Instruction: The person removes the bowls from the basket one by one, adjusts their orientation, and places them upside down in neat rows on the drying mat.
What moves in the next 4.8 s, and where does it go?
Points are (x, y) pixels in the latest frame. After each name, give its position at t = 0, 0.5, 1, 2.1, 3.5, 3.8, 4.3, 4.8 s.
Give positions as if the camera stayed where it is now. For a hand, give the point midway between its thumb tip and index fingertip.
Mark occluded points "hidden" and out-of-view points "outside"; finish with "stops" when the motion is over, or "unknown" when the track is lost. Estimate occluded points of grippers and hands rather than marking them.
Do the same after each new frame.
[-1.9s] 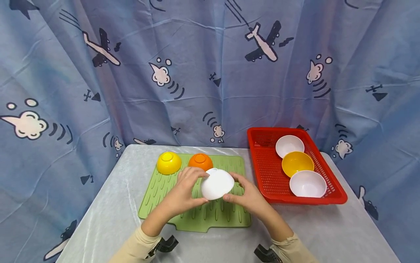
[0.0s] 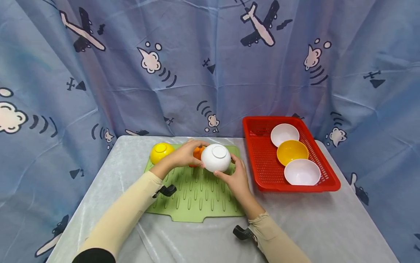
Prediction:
left hand: (215, 156) (221, 151) (223, 153) (232, 151) stops
right hand: (229, 163) (233, 156) (235, 158) (232, 160) (299, 160) (308, 167) (313, 174) (306, 172)

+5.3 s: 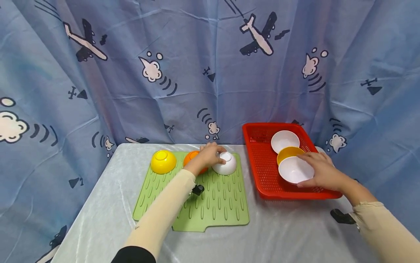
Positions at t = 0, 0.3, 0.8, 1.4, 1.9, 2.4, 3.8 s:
white bowl: (296, 170) (300, 164) (290, 165) (268, 172) (250, 176) (231, 182) (216, 186)
left hand: (233, 157) (233, 158) (233, 157) (234, 154) (226, 160) (218, 178) (212, 188)
right hand: (303, 170) (306, 164) (297, 165) (276, 173) (258, 177) (240, 183) (229, 188)

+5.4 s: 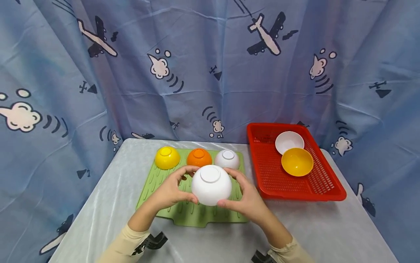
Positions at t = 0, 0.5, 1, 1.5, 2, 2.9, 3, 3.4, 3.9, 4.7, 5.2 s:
white bowl: (211, 185) (190, 185) (168, 181) (161, 184) (159, 186) stops
left hand: (207, 184) (186, 183) (165, 179) (159, 182) (158, 184) (159, 184) (161, 181) (167, 181) stops
right hand: (227, 184) (204, 185) (183, 181) (175, 183) (174, 185) (173, 189) (173, 189) (173, 188) (177, 185) (229, 163) (283, 152)

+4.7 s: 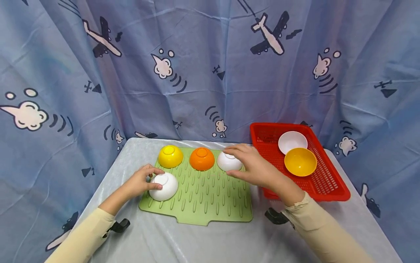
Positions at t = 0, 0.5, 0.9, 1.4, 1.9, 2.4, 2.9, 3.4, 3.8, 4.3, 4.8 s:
yellow bowl: (301, 162) (301, 162) (301, 162) (301, 162) (295, 160) (293, 159) (291, 156) (293, 145) (284, 144) (265, 154) (247, 165)
right hand: (232, 163) (286, 151) (305, 158) (307, 160) (303, 160) (300, 158) (298, 155) (301, 146) (292, 146) (274, 155) (256, 168)

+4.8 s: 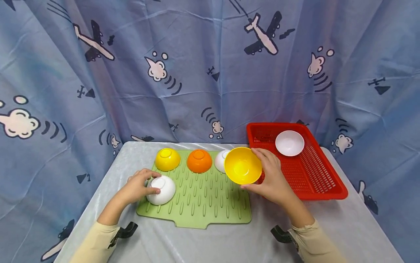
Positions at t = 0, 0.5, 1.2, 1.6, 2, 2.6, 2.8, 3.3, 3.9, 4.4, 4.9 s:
yellow bowl: (243, 166) (232, 174) (231, 175) (227, 176) (224, 177) (222, 179) (223, 180) (222, 180) (213, 184) (203, 184) (196, 184)
left hand: (168, 182) (191, 170) (225, 183) (223, 182) (220, 180) (218, 183) (219, 185) (216, 181) (210, 184) (202, 182) (196, 182)
right hand: (252, 168) (242, 176) (242, 178) (238, 179) (237, 177) (240, 175) (239, 176) (237, 178) (228, 184) (218, 184) (211, 185)

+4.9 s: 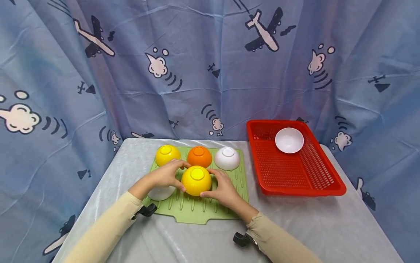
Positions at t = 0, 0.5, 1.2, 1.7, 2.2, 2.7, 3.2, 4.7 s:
left hand: (196, 178) (195, 181) (197, 180) (205, 177) stops
right hand: (211, 181) (209, 184) (209, 185) (210, 185) (210, 184) (244, 154) (284, 137) (292, 141)

